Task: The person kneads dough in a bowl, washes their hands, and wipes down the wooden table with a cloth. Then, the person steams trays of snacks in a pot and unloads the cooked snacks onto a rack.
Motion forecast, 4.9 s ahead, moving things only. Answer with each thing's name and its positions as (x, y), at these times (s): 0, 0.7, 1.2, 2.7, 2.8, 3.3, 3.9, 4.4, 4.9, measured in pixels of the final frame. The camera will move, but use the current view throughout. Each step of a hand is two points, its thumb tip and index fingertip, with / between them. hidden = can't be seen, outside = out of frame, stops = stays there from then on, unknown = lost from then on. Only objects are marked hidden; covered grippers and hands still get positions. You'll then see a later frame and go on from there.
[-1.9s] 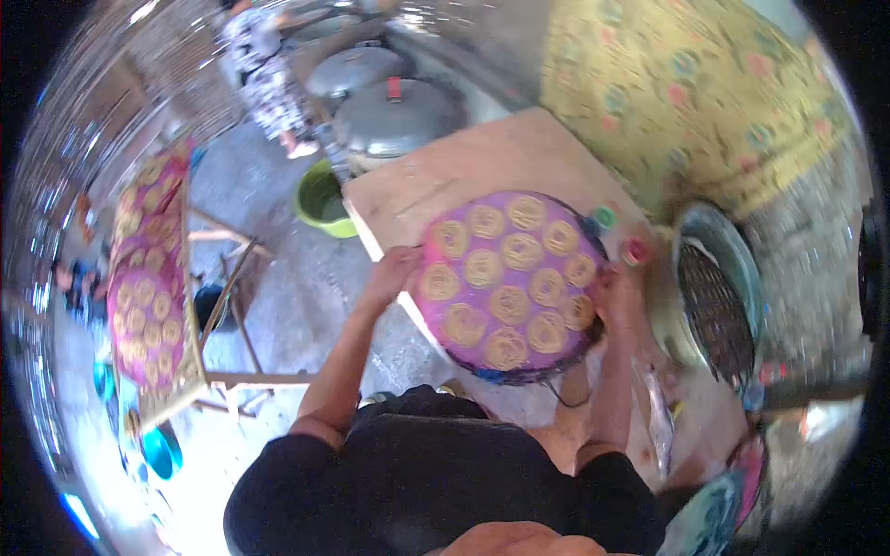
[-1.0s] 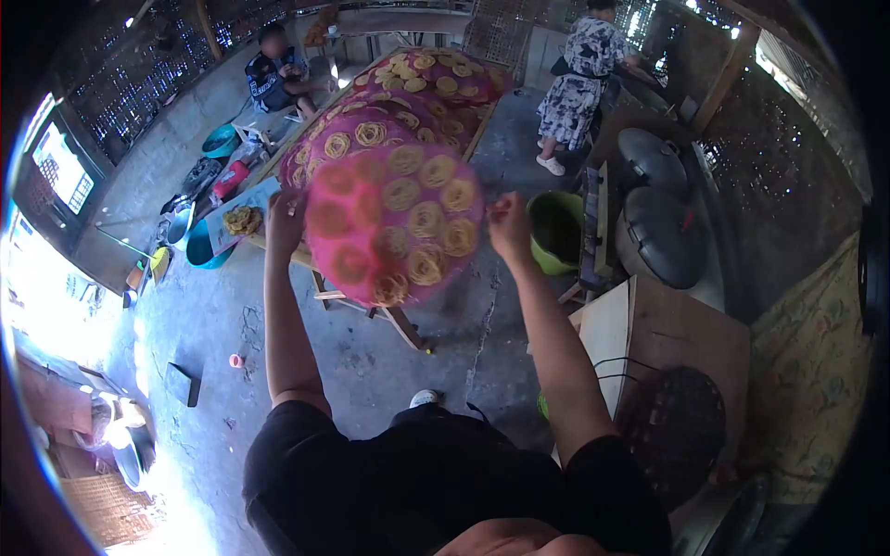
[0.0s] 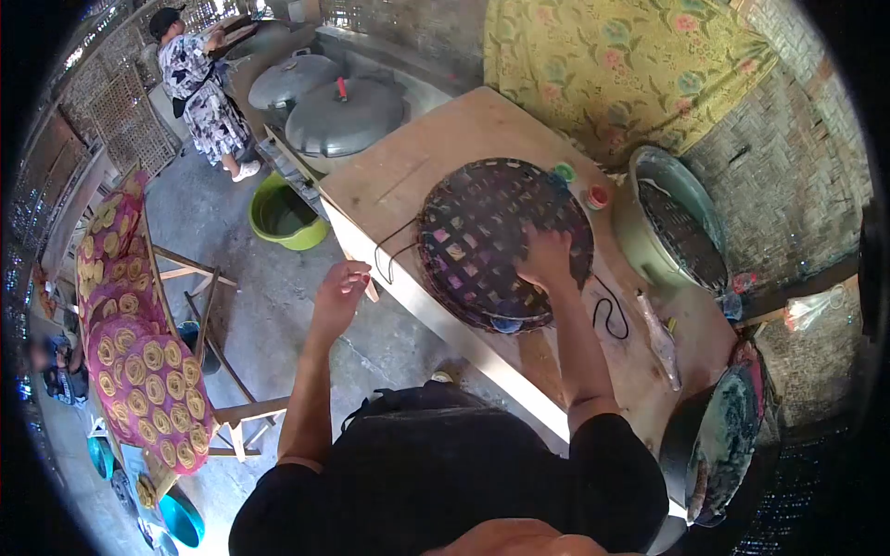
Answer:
pink mesh liner with coiled snacks: hidden (502, 247) (502, 247) (502, 247) (502, 247) (503, 247) (515, 233) (210, 264) (148, 425)
round woven bamboo tray: (503, 243) (583, 182) (682, 224) stops
small red cup: hidden (463, 181) (463, 180) (412, 171) stops
small blue cup: hidden (559, 179) (559, 179) (580, 169) (585, 175) (585, 175) hidden hidden hidden
small orange cup: hidden (584, 270) (584, 270) (597, 192) stops
left hand: (360, 280)/(362, 268) (421, 237)/(417, 226) (467, 192)/(464, 159) (427, 218)/(423, 214) (425, 217)/(419, 215) (427, 221)/(422, 219) (435, 209)/(434, 190) (143, 339)/(134, 343) (147, 490)/(135, 489)
right hand: (523, 255)/(532, 226) (633, 199)/(647, 177) (604, 241)/(603, 226) (593, 205)/(596, 198) (598, 227)/(599, 222) (586, 222)/(588, 221) (591, 191)/(590, 191) (262, 158)/(274, 151) (133, 346)/(129, 337)

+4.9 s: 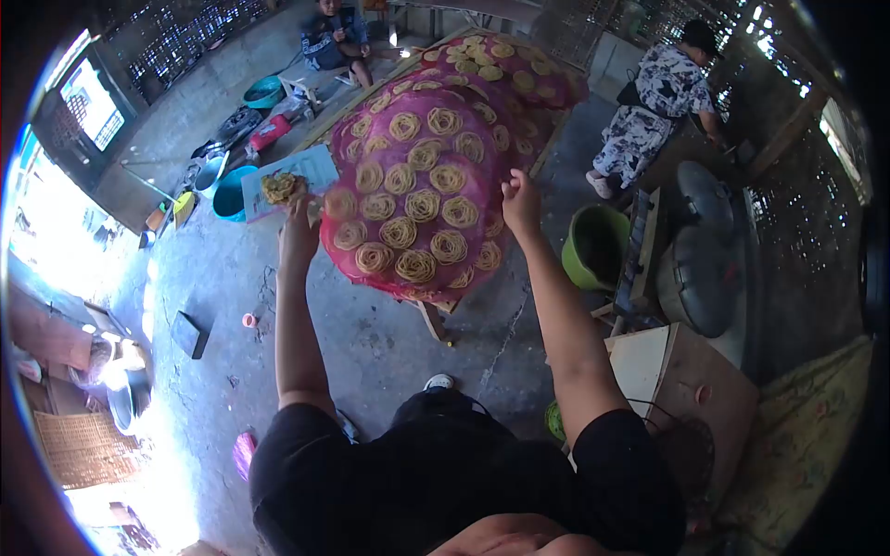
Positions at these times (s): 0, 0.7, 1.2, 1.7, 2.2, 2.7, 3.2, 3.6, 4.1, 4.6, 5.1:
pink mesh liner with coiled snacks: (410, 211) (427, 199) stops
round woven bamboo tray: (674, 466) (674, 466) (665, 482) (704, 477) (736, 500) (722, 515) outside outside stops
small red cup: hidden hidden hidden hidden (687, 463) (687, 463) (687, 463) (687, 463) (685, 455) (685, 423) (684, 410)
small blue cup: hidden (639, 498) outside (655, 545) (658, 547) stops
small pink-red cup: hidden hidden hidden hidden hidden (661, 535) (661, 535) (661, 535) (664, 537) (669, 544) (681, 538)
yellow coiled snack: hidden hidden hidden (635, 521) (684, 546) (684, 552) (646, 529) (637, 515) stops
left hand: (319, 217)/(312, 198) (640, 329)/(650, 318) (663, 451)/(666, 440) (715, 450)/(720, 449) (751, 460)/(752, 461) (740, 474)/(740, 478) (731, 543)/(732, 538) (734, 492)/(739, 484) (674, 459)/(692, 453) (687, 434)/(690, 420) (686, 430)/(693, 427)
right hand: (508, 184)/(514, 175) (637, 495)/(660, 489) outside (659, 545)/(668, 548) outside/(705, 548) outside/(699, 555) (666, 542)/(668, 533) (647, 533)/(660, 525) (666, 536)/(674, 533) (682, 542)/(677, 537) (700, 486)/(713, 481)

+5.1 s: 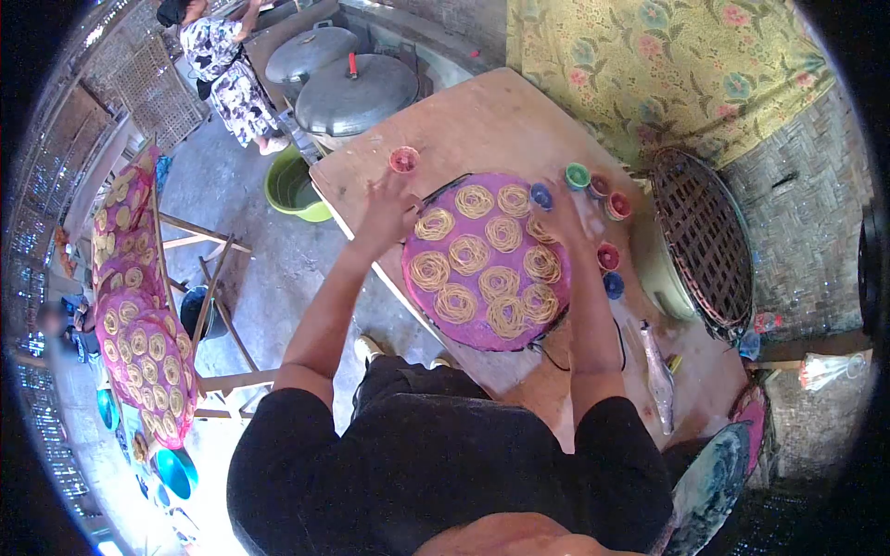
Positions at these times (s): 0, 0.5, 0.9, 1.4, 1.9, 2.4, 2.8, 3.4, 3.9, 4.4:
pink mesh liner with coiled snacks: (485, 260) (485, 260) (491, 260) (493, 261) (497, 258) (471, 247) (193, 323) (146, 359) stops
small blue cup: (541, 196) (593, 224) (590, 233) stops
left hand: (410, 217)/(413, 206) (441, 242)/(441, 235) (390, 259)/(388, 256) (409, 285)/(399, 283) (415, 279)/(406, 274) (346, 271)/(358, 271) (113, 395)/(113, 382) (256, 513)/(256, 518) (268, 417)/(268, 415) (339, 375)/(341, 371)
right hand: (539, 206)/(548, 183) (586, 222)/(595, 211) (584, 240)/(588, 245) (582, 237)/(587, 240) (580, 213)/(584, 212) (553, 196)/(562, 194) (153, 300)/(163, 292) (341, 380)/(346, 371) (411, 443)/(417, 444) (397, 426)/(397, 426)

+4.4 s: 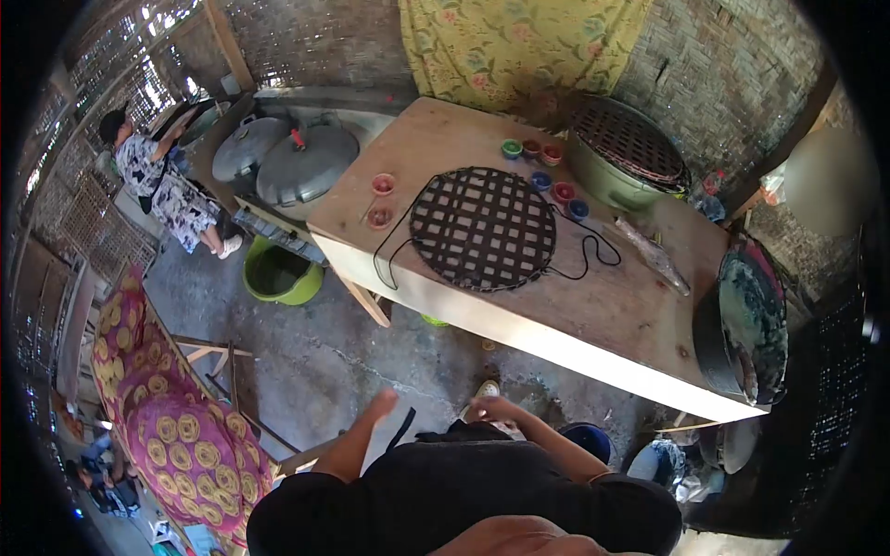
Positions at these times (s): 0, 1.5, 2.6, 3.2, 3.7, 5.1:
round woven bamboo tray: (629, 143) (629, 143) (629, 143) (629, 143) (629, 143) (575, 96)
small red cup: (384, 183) (426, 144) hidden (420, 145) stops
small red cup: (378, 217) (423, 145) hidden (421, 146) stops
long plastic piping bag: (651, 253) (651, 253) (651, 253) (643, 251) (646, 249) (646, 207)
left hand: (395, 398)/(395, 396) (436, 143)/(432, 129) (451, 150)/(455, 131) (595, 294)/(610, 273) (613, 285)/(619, 269) (424, 200)/(422, 187)
right hand: (472, 404)/(471, 409) (539, 291)/(539, 287) (590, 399)/(589, 399) (670, 277)/(681, 261) (667, 277)/(681, 263) (636, 121)/(632, 119)

